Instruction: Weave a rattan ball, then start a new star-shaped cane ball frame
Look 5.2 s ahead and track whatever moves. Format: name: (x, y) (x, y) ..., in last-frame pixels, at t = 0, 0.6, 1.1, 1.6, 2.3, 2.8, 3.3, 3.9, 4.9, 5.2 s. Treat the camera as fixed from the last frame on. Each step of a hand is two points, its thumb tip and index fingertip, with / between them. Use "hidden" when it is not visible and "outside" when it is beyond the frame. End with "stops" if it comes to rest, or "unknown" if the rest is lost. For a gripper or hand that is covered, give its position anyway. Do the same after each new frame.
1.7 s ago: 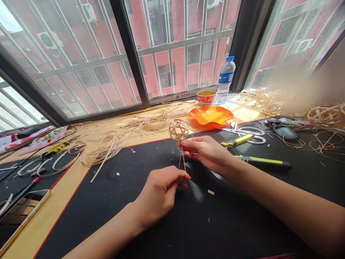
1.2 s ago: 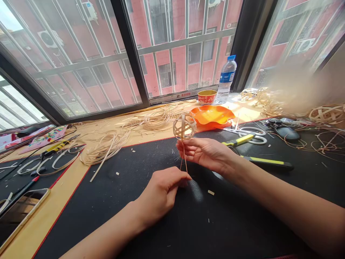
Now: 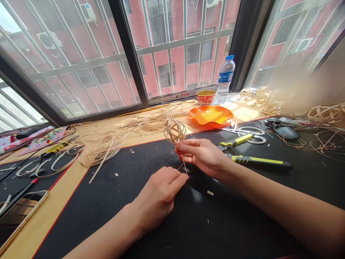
small woven rattan ball with thin loop: (175, 131) (187, 124) (180, 128) (165, 173) (162, 156) (160, 150) (163, 150) (159, 155) (163, 151) (164, 151)
left hand: (177, 182)/(191, 181) (181, 178)/(190, 176) (167, 164)/(174, 163) (165, 162)/(171, 166) (178, 166)/(173, 173) (172, 169)/(178, 158) (169, 168)/(172, 160) (168, 167)/(171, 160) (166, 164)/(170, 166) (166, 164)/(169, 167)
right hand: (175, 147)/(177, 148) (181, 138)/(182, 139) (177, 145)/(181, 149) (176, 167)/(176, 170) (175, 152)/(175, 155) (173, 157)/(174, 163) (165, 161)/(172, 169) (165, 162)/(169, 169) (166, 161)/(172, 169) (168, 162)/(170, 167)

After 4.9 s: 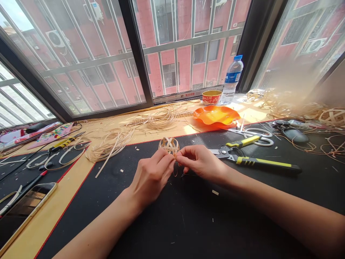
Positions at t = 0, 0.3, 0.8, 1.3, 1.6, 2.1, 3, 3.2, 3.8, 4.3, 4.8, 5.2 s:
small woven rattan ball with thin loop: (169, 148) (170, 148) (171, 148) (171, 153) (167, 154) (168, 155) (171, 163) (170, 162) (168, 167) stops
left hand: (172, 161)/(176, 163) (173, 161)/(175, 164) (173, 165)/(172, 171) (174, 163)/(172, 167) (172, 167)/(171, 171) (168, 164)/(170, 169) (170, 159)/(174, 161) (169, 156)/(174, 151) (163, 142)/(158, 133) (163, 144)/(159, 135) (162, 142)/(157, 131) (163, 142)/(155, 127)
right hand: (173, 159)/(178, 166) (174, 160)/(175, 165) (177, 164)/(177, 166) (179, 161)/(179, 164) (178, 162)/(179, 164) (178, 162)/(177, 164) (178, 165)/(177, 165) (178, 163)/(177, 164) (176, 162)/(177, 160) (170, 167)/(174, 167) (170, 162)/(172, 163) (171, 163)/(173, 163)

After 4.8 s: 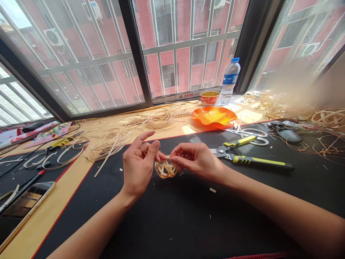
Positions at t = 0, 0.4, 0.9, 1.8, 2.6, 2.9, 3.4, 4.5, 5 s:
small woven rattan ball with thin loop: (167, 167) (167, 166) (167, 169) (171, 177) (165, 161) (166, 162) (169, 162) (176, 190) (173, 166)
left hand: (161, 141)/(156, 130) (162, 140)/(155, 126) (165, 147)/(163, 129) (168, 167)/(171, 143) (198, 211)/(198, 192) (180, 160)/(175, 144) (185, 168)/(179, 151) (184, 164)/(192, 174) (171, 146)/(175, 147)
right hand: (169, 160)/(171, 162) (170, 161)/(172, 161) (171, 164)/(171, 166) (174, 174)/(173, 177) (175, 165)/(175, 168) (175, 146)/(179, 155) (178, 141)/(180, 150) (176, 149)/(180, 155) (176, 146)/(169, 147)

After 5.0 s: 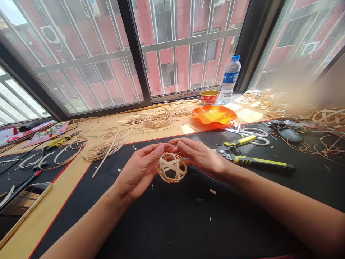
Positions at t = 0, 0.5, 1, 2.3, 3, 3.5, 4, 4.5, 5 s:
small woven rattan ball with thin loop: (172, 167) (174, 150) (178, 149) (179, 149) (181, 157) (178, 162) (176, 164) (178, 165) (175, 150)
left hand: (170, 146)/(174, 147) (173, 153)/(168, 140) (174, 157)/(172, 155) (173, 154)/(168, 151) (175, 156)/(174, 152) (177, 168)/(177, 169) (178, 162)/(174, 171) (181, 163)/(171, 172) (158, 143)/(159, 141)
right hand: (175, 146)/(168, 147) (175, 168)/(170, 139) (171, 164)/(170, 137) (170, 165)/(172, 135) (172, 167)/(169, 143) (173, 172)/(163, 148) (170, 179)/(163, 152) (172, 177)/(163, 156) (175, 142)/(165, 144)

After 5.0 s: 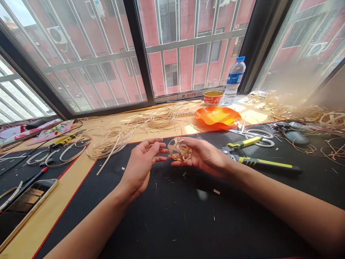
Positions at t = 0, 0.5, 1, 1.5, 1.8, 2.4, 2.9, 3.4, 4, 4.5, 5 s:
small woven rattan ball with thin loop: (180, 149) (178, 158) (177, 154) (174, 154) (170, 153) (160, 158) (166, 161) (164, 158) (165, 157) (169, 162) (171, 156)
left hand: (163, 142)/(163, 140) (177, 148)/(177, 142) (161, 138)/(157, 124) (156, 134)/(142, 114) (158, 135)/(142, 109) (157, 135)/(141, 104) (161, 138)/(148, 106) (162, 140)/(150, 107) (167, 140)/(151, 106) (173, 144)/(151, 107) (161, 134)/(152, 122)
right hand: (180, 142)/(170, 143) (181, 140)/(169, 156) (178, 144)/(168, 154) (181, 166)/(173, 150) (180, 149)/(173, 150) (183, 143)/(181, 148) (180, 149)/(179, 150) (180, 151)/(178, 150) (180, 146)/(177, 150) (177, 170)/(167, 146) (178, 147)/(169, 148)

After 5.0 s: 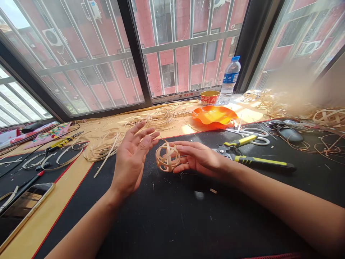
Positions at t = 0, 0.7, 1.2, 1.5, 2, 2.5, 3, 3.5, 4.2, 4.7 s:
small woven rattan ball with thin loop: (168, 157) (173, 147) (170, 150) (170, 150) (170, 149) (172, 143) (174, 146) (172, 149) (172, 159) (172, 157)
left hand: (155, 136)/(147, 124) (169, 150)/(164, 145) (164, 149)/(164, 146) (163, 149)/(162, 146) (163, 149)/(165, 149) (159, 144)/(161, 140) (163, 148)/(166, 145) (161, 150)/(167, 150) (166, 155)/(171, 158) (167, 151)/(166, 153)
right hand: (174, 148)/(165, 149) (179, 138)/(168, 144) (176, 142)/(165, 146) (175, 143)/(166, 149) (176, 145)/(166, 148) (180, 140)/(168, 145) (181, 137)/(170, 149) (179, 138)/(173, 151) (177, 157)/(173, 159) (177, 153)/(177, 154)

